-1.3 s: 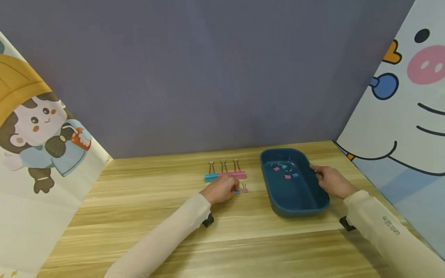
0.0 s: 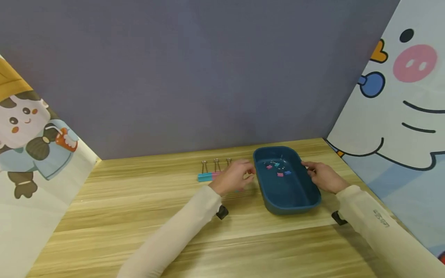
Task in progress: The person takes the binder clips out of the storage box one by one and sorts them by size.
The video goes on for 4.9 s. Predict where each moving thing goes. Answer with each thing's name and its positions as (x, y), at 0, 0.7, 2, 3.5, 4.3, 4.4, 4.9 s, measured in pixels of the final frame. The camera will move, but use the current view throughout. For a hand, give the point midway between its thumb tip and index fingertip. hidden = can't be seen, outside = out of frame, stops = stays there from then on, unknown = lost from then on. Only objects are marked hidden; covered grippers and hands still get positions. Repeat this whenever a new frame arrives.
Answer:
small pink binder clip: (280, 175) (280, 175) hidden (258, 169) (241, 182) (239, 183) (229, 190)
left hand: (257, 178) (281, 175) (283, 183) (260, 172) (229, 190) (228, 191) (229, 194)

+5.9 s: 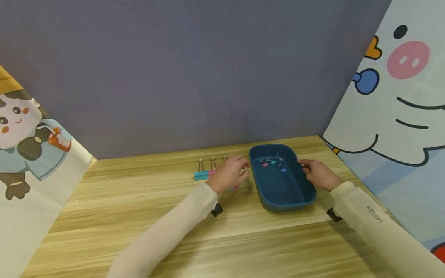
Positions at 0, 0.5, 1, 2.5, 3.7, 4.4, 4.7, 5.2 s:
small pink binder clip: (265, 164) (265, 164) hidden hidden hidden (218, 190) stops
left hand: (251, 170) (269, 170) (273, 165) (273, 169) (218, 184) (218, 194) (222, 186) (245, 174)

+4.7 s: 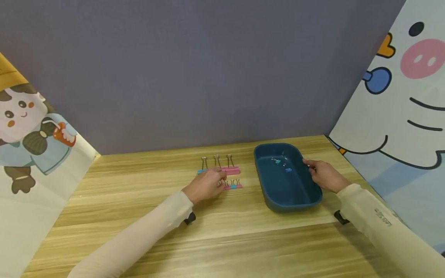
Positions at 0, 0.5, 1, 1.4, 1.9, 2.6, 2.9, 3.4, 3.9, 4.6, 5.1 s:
small dark blue binder clip: (288, 170) (288, 170) (288, 170) (288, 170) (288, 172) (288, 175) (288, 177) (288, 180) (287, 183) (267, 169) (230, 176)
left hand: (227, 185) (251, 173) (277, 171) (286, 171) (290, 175) (290, 178) (291, 181) (287, 185) (289, 185) (267, 172) (231, 179)

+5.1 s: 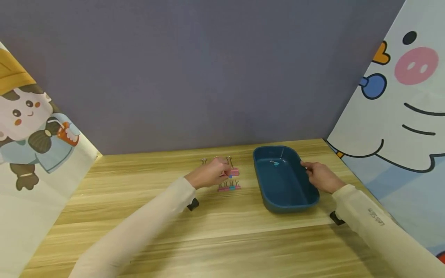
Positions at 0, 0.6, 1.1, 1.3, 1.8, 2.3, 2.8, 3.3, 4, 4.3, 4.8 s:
small dark blue binder clip: (230, 177) (213, 189) stops
left hand: (231, 179) (214, 191) (217, 193) (219, 187) (222, 177) (254, 167) (281, 168) (287, 168) (281, 173) stops

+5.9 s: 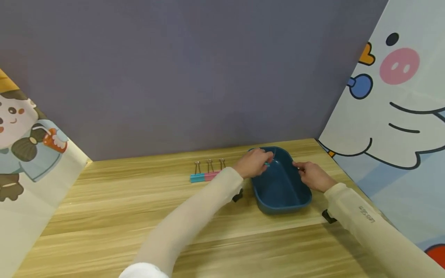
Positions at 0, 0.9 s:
left hand: (271, 166) (215, 182)

